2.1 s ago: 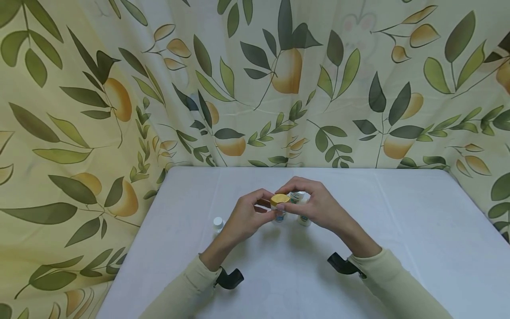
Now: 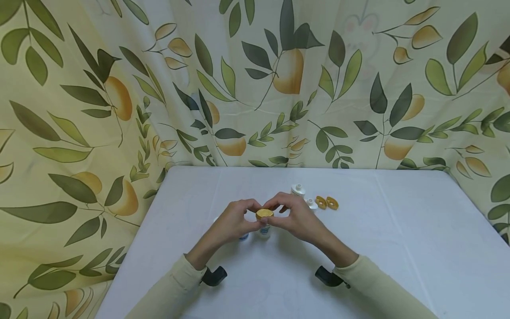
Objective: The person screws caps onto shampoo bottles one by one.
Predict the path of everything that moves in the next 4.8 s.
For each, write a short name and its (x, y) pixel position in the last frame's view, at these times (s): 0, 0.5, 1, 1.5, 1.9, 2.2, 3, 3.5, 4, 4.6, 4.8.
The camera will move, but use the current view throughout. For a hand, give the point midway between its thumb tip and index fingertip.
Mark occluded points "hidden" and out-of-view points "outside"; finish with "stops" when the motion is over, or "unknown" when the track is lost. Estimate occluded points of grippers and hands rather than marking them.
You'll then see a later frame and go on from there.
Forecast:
left hand: (274, 220) (273, 221) (272, 221) (277, 216) (284, 212) (291, 207) (310, 201) (315, 200) (320, 204) stops
right hand: (270, 215) (269, 217) (269, 216) (278, 212) (291, 204) (303, 197) (323, 189) (328, 195) (332, 198) (335, 199) (335, 200)

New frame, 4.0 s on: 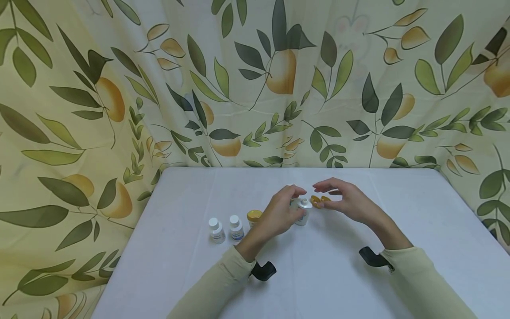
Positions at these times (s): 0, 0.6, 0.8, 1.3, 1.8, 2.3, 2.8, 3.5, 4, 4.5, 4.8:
white shampoo bottle: (304, 212) (304, 212) (303, 211) (301, 211) (301, 211) (301, 211) (302, 209) (303, 203) (301, 197) (291, 189) (284, 187)
yellow oval bottle cap: (326, 200) (326, 200) (326, 200) (326, 200) (326, 200) (326, 200) (326, 201) (325, 200) (328, 194) (324, 188) (320, 185)
left hand: (315, 203) (314, 204) (314, 205) (313, 209) (312, 212) (311, 215) (313, 212) (315, 207) (313, 200) (305, 194) (299, 192)
right hand: (326, 197) (329, 198) (330, 199) (332, 199) (333, 199) (333, 198) (333, 200) (333, 201) (335, 194) (330, 188) (327, 185)

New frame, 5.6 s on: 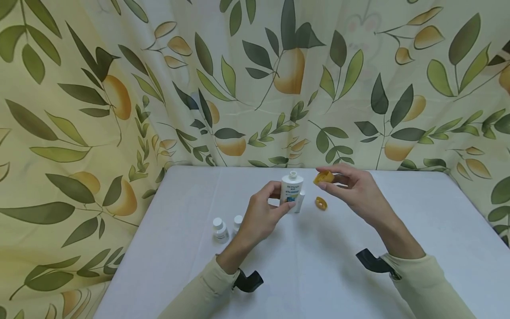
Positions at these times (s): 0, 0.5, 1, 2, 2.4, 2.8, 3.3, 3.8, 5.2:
yellow oval bottle cap: (324, 178) (316, 175) (305, 173) (297, 178) (295, 179) (292, 179) stops
right hand: (327, 178) (322, 177) (313, 176) (304, 180) stops

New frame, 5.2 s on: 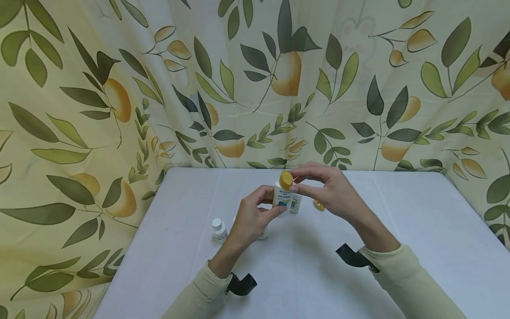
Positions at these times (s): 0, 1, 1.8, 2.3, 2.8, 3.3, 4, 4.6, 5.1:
white shampoo bottle: (281, 197) (282, 197) (284, 199) (287, 206) (285, 203) (285, 202) (285, 202) (284, 198) (284, 197)
left hand: (292, 200) (292, 199) (295, 201) (299, 208) (296, 206) (295, 205) (295, 204) (294, 202) (292, 200)

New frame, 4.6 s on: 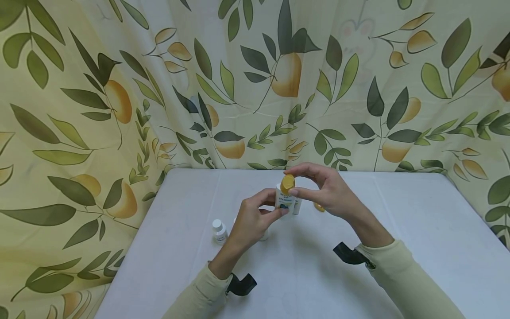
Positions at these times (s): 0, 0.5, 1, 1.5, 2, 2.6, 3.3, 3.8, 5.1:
white shampoo bottle: (284, 199) (284, 197) (282, 195) (280, 190) (278, 188) (281, 187) stops
yellow oval bottle cap: (288, 183) (288, 182) (286, 181) (283, 175) (281, 171) (284, 171) stops
left hand: (294, 203) (293, 201) (291, 199) (290, 194) stops
right hand: (298, 184) (298, 183) (296, 181) (293, 176) (291, 171) (294, 171) stops

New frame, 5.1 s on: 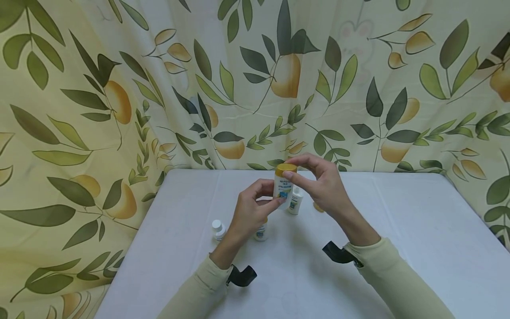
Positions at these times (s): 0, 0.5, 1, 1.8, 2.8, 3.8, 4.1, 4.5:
white shampoo bottle: (283, 188) (283, 191) (282, 197) (282, 201) (281, 211) (282, 224) (282, 228) (282, 229)
yellow oval bottle cap: (286, 169) (285, 176) (284, 182) (283, 189) (283, 200) (283, 212) (283, 215) (283, 216)
left hand: (291, 192) (291, 195) (293, 192) (294, 194) (293, 204) (293, 217) (293, 219) (292, 221)
right hand: (295, 170) (294, 176) (291, 182) (292, 188) (292, 199) (290, 212) (291, 215) (291, 217)

